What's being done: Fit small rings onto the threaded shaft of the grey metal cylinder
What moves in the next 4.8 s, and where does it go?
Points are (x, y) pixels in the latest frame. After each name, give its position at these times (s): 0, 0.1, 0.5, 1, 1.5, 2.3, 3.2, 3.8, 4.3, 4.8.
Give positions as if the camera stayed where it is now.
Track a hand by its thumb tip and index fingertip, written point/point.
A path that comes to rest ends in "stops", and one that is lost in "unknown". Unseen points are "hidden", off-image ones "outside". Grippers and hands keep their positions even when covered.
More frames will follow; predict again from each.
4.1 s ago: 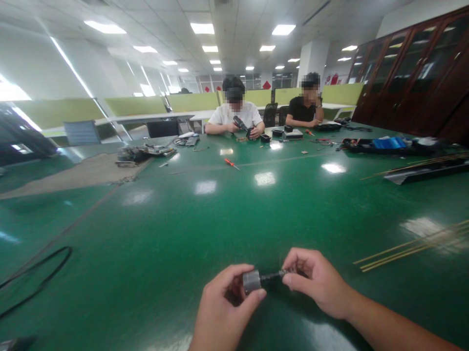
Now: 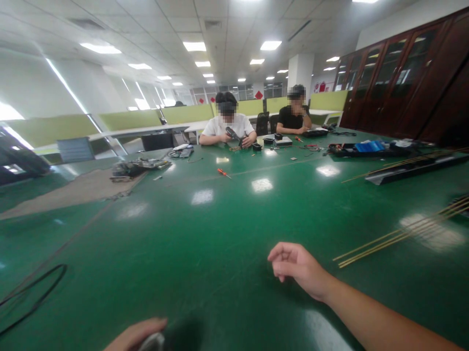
grey metal cylinder with threaded shaft: hidden (204, 303) (250, 274) (253, 272) stops
right hand: (273, 267)/(271, 261) (271, 277)/(266, 262) (275, 276)/(264, 252) (272, 280)/(262, 262) (269, 278)/(261, 264) (266, 275)/(261, 272) (267, 275)/(262, 272) (269, 274)/(264, 272) stops

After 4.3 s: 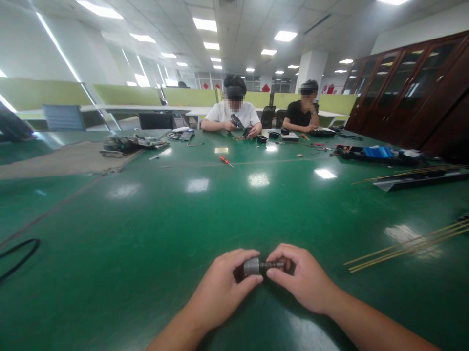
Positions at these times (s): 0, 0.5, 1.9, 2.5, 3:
grey metal cylinder with threaded shaft: (254, 266) (253, 265) (249, 261) stops
left hand: (259, 278)/(263, 260) (259, 277)/(261, 259) (256, 268)/(256, 253) stops
right hand: (271, 273)/(268, 270) (271, 270)/(268, 268) (272, 258)/(272, 265) (273, 259)/(272, 261) (274, 258)/(273, 259)

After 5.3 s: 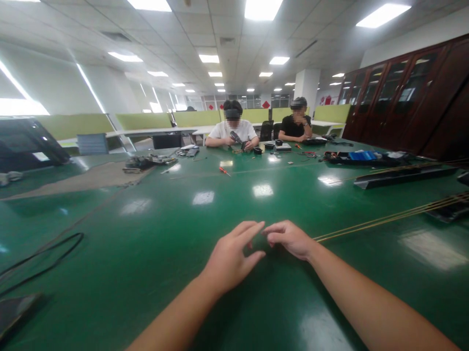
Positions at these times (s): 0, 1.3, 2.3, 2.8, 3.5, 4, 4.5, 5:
grey metal cylinder with threaded shaft: hidden hidden (188, 265) (248, 249) stops
right hand: (265, 240)/(261, 236) (263, 234)/(260, 233) (263, 237)/(260, 234) (259, 253)/(255, 230) (259, 254)/(257, 249) stops

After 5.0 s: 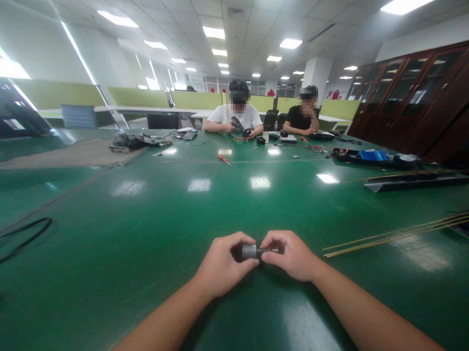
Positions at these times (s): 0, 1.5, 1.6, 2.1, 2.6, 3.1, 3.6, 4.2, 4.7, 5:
left hand: (254, 260)/(257, 250) (254, 259)/(255, 247) (254, 258)/(255, 247) (254, 257)/(254, 245) (254, 256)/(254, 245) stops
right hand: (263, 257)/(263, 255) (265, 256)/(266, 254) (265, 255)/(266, 253) (266, 254)/(266, 252) (264, 253)/(267, 251) (265, 253)/(268, 251) stops

